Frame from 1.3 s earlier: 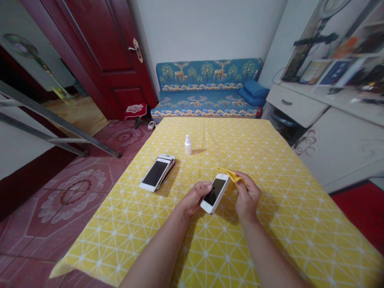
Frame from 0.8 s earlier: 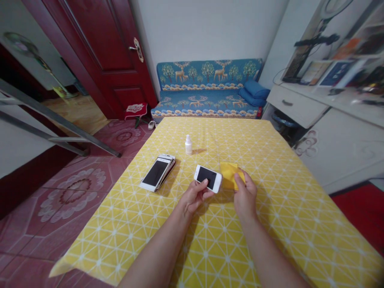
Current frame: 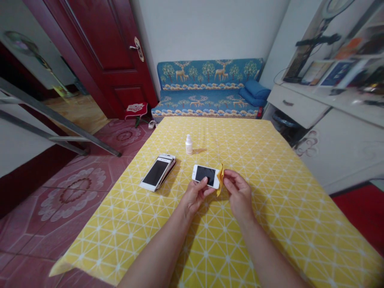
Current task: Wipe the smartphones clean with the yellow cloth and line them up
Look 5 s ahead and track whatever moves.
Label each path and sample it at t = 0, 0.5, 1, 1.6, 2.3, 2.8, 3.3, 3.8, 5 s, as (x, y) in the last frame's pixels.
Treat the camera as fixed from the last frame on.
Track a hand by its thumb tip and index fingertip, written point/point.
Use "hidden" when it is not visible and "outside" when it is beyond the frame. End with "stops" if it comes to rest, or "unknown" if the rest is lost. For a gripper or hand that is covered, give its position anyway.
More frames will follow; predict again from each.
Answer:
small white iPhone: (206, 176) (205, 174) (208, 177) (205, 179) (205, 187) (208, 190) (210, 194) (210, 196) (197, 180)
yellow cloth: (221, 179) (218, 183) (226, 180) (228, 177) (202, 188) (204, 187) (218, 179) (212, 180) (208, 186)
left hand: (209, 178)/(208, 178) (208, 177)/(207, 175) (212, 180)/(212, 178) (208, 180)/(210, 170) (199, 173)/(216, 174) (203, 175)/(216, 179) (205, 176)/(219, 181) (207, 178)/(216, 185) (192, 172)/(201, 170)
right hand: (224, 179)/(225, 172) (220, 180)/(223, 181) (228, 176)/(229, 178) (234, 174)/(233, 174) (209, 192)/(201, 189) (210, 190)/(201, 189) (226, 180)/(217, 175) (219, 184)/(210, 178) (217, 193)/(209, 185)

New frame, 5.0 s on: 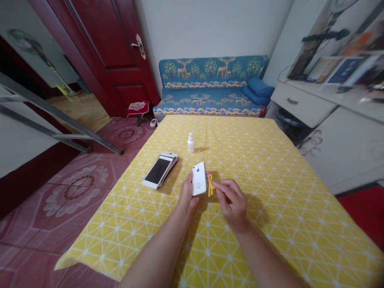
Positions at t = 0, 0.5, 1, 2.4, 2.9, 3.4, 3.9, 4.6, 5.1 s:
small white iPhone: (199, 178) (208, 186) (206, 180) (240, 144) stops
yellow cloth: (211, 185) (211, 186) (226, 183) (222, 184) (222, 184) (219, 184) (218, 183) (237, 174) (238, 176)
large white rectangular smartphone: (158, 170) (158, 170) (158, 170) (158, 170) (158, 170) (160, 168) (158, 168) (193, 169) (213, 186)
left hand: (195, 171)/(203, 169) (205, 172)/(210, 179) (203, 169)/(206, 176) (203, 170)/(209, 168) (203, 170)/(205, 168) (168, 172)/(154, 162) (164, 169)/(149, 161) (199, 168)/(197, 170) (204, 183)/(221, 184)
right hand: (220, 191)/(212, 183) (220, 192)/(211, 184) (225, 178)/(221, 173) (241, 147)/(244, 151) (231, 161)/(230, 162) (218, 191)/(214, 183) (219, 185)/(218, 184) (240, 171)/(241, 174) (237, 175)/(237, 173)

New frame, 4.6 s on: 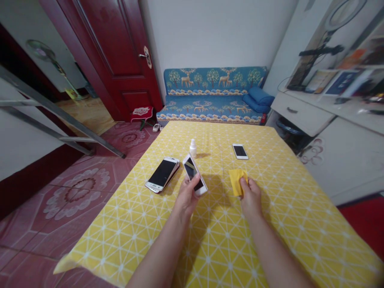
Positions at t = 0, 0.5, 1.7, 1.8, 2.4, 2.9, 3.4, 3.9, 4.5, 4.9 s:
yellow cloth: (238, 181) (238, 183) (220, 183) (218, 183) (235, 171) (212, 191) (200, 224) (224, 177) (208, 207) (230, 185)
large white rectangular smartphone: (194, 174) (214, 192) (218, 198) (218, 199) (218, 197) (217, 196) (216, 194) (217, 198) (217, 194) (218, 199)
left hand: (200, 174)/(198, 176) (205, 189)/(222, 191) (214, 198)/(220, 186) (214, 198)/(220, 188) (211, 199)/(218, 185) (213, 200)/(219, 197) (210, 193)/(222, 197) (208, 192)/(224, 192) (209, 195)/(217, 198) (209, 194)/(222, 192)
right hand: (241, 178)/(241, 181) (237, 182)/(238, 180) (226, 187)/(219, 177) (224, 187)/(216, 179) (236, 172)/(231, 168) (219, 193)/(207, 190) (209, 219)/(198, 222) (227, 178)/(220, 173) (213, 210)/(201, 207) (232, 180)/(228, 177)

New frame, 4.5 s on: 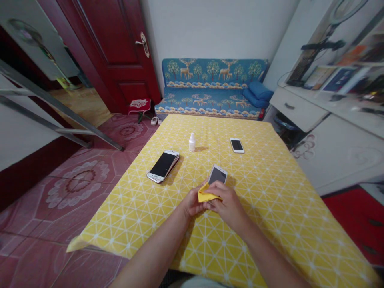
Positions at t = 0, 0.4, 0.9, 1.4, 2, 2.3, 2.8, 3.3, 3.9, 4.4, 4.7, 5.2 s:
yellow cloth: (206, 194) (227, 175) (220, 172) (210, 198) (222, 180) (213, 182) (248, 170) (214, 188) (233, 172) (229, 170) (226, 178) (221, 168)
large white rectangular smartphone: (215, 184) (215, 188) (215, 188) (212, 181) (204, 174) (202, 174) (208, 175) (209, 178) (216, 188) (213, 195) (210, 188) (207, 186)
left hand: (207, 185)/(214, 187) (207, 184)/(219, 182) (206, 182)/(219, 183) (205, 181)/(213, 178) (203, 179)/(201, 167) (205, 181)/(200, 167) (202, 178)/(206, 173) (207, 181)/(209, 180) (213, 186)/(220, 188) (213, 191)/(221, 191) (212, 188)/(218, 180) (210, 187)/(216, 187)
right hand: (211, 197)/(200, 195) (228, 171)/(225, 168) (223, 173)/(215, 170) (215, 201)/(203, 199) (224, 176)/(222, 174) (213, 183)/(208, 181) (245, 169)/(243, 165) (224, 192)/(211, 183) (234, 169)/(230, 165) (230, 171)/(226, 168) (226, 171)/(224, 170) (222, 170)/(217, 165)

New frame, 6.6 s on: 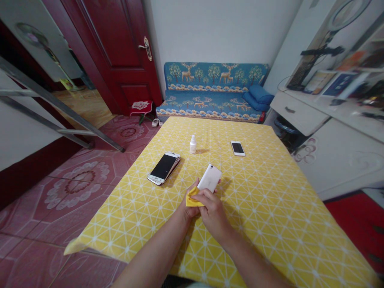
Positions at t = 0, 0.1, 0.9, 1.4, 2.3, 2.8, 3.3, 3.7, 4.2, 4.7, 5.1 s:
yellow cloth: (194, 198) (198, 203) (204, 180) (203, 204) (205, 184) (199, 203) (225, 187) (216, 188) (202, 200) (237, 186) (211, 197)
large white rectangular smartphone: (208, 182) (207, 182) (206, 185) (204, 182) (204, 184) (202, 181) (199, 177) (198, 177) (198, 176) (205, 182) (205, 182)
left hand: (204, 181)/(215, 181) (201, 179)/(214, 181) (202, 180)/(206, 181) (196, 177)/(213, 178) (199, 178)/(208, 178) (195, 177)/(209, 175) (195, 176)/(201, 169) (198, 179)/(198, 169) (198, 178)/(200, 170) (204, 182)/(206, 176) (205, 183)/(206, 181)
right hand: (200, 203)/(188, 198) (199, 199)/(193, 197) (211, 186)/(199, 180) (200, 200)/(197, 197) (213, 188)/(201, 184) (200, 206)/(194, 205) (226, 184)/(226, 181) (216, 185)/(215, 183) (203, 196)/(201, 191) (238, 187)/(237, 183) (221, 200)/(208, 195)

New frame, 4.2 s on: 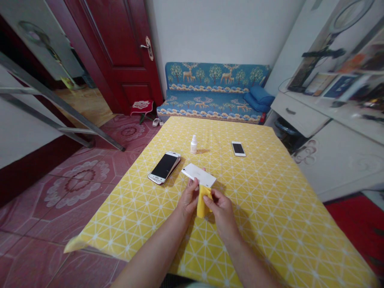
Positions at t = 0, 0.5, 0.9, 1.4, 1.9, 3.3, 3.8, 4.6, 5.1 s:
yellow cloth: (203, 200) (238, 186) (212, 197) (218, 181) (227, 176) (207, 169) (196, 184) (201, 202) (213, 178)
large white rectangular smartphone: (199, 176) (206, 182) (206, 182) (213, 192) (213, 193) (204, 191) (202, 188) (199, 185) (205, 192)
left hand: (199, 178)/(201, 170) (205, 182)/(207, 176) (206, 182)/(207, 181) (213, 190)/(217, 177) (212, 189)/(216, 176) (201, 178)/(209, 179) (201, 181)/(209, 179) (194, 177)/(210, 174) (202, 182)/(212, 181)
right hand: (204, 196)/(202, 191) (239, 187)/(238, 183) (222, 199)/(209, 195) (229, 184)/(216, 180) (229, 174)/(225, 170) (215, 173)/(205, 168) (205, 188)/(193, 185) (209, 201)/(198, 203) (223, 180)/(211, 176)

